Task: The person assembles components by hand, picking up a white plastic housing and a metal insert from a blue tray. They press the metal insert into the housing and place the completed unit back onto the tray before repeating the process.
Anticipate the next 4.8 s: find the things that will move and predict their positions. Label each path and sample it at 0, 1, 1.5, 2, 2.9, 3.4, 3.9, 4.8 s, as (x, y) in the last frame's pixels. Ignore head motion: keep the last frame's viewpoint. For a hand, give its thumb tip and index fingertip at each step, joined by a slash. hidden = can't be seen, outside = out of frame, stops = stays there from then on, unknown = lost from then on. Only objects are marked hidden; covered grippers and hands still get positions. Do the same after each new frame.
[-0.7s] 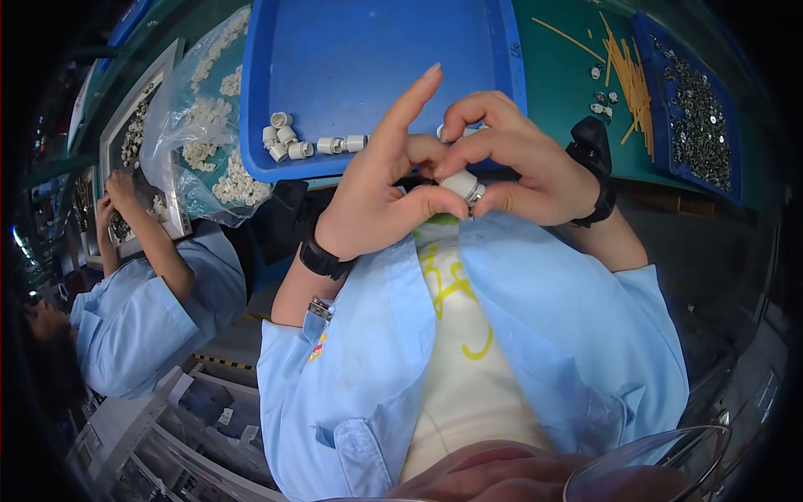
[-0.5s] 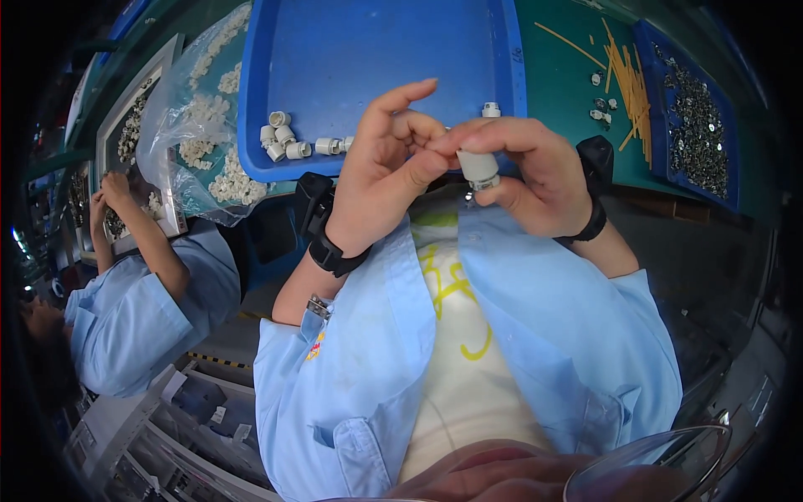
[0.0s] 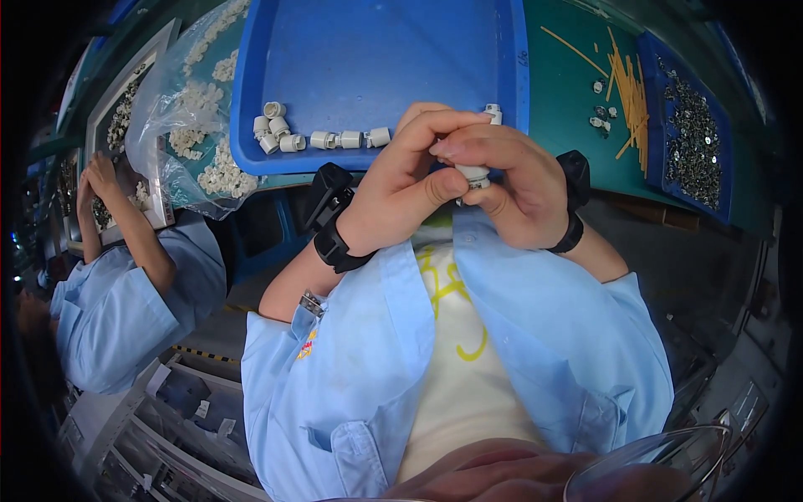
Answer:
white plastic housing: (378, 137) (378, 137) hidden hidden hidden (377, 114) (415, 124) (404, 163)
small metal insert: (597, 87) (597, 87) (597, 87) (597, 87) (597, 87) (573, 93) (532, 105) (463, 146)
left hand: (469, 185)/(476, 112) (472, 196)/(471, 113) (413, 129)/(411, 95) (405, 131)/(403, 104) (403, 127)/(391, 113) (382, 124)/(380, 105) (418, 115)/(430, 100) (456, 168)/(455, 132)
right hand: (466, 204)/(454, 154) (475, 202)/(458, 152) outside outside (601, 21)/(591, 4) (593, 89)/(597, 78) (539, 120)/(524, 93) (486, 172)/(487, 134)

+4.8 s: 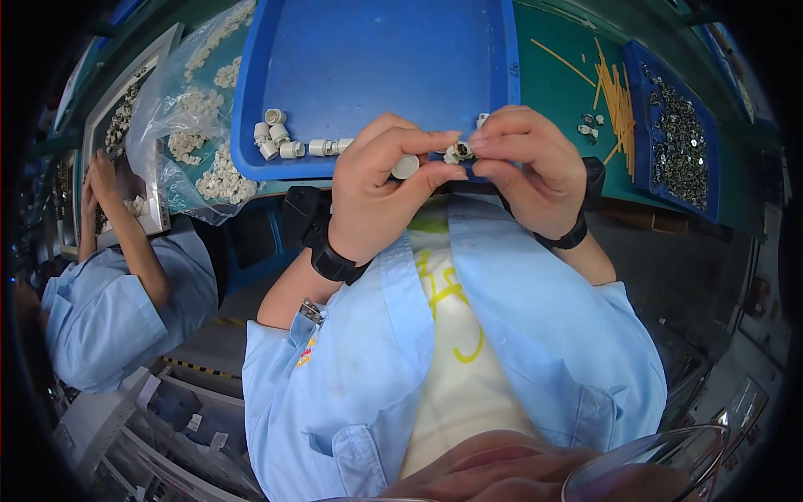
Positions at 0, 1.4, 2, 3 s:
white plastic housing: (404, 167) (402, 165) (391, 160) (392, 156)
small metal insert: (458, 153) (449, 156) (435, 147) (439, 156)
left hand: (451, 174)/(451, 139) (453, 177)/(450, 145) (439, 161)/(432, 140) (435, 163)/(434, 142)
right hand: (479, 177)/(481, 140) (468, 165)/(468, 148) (462, 170)/(458, 155) (460, 167)/(454, 148)

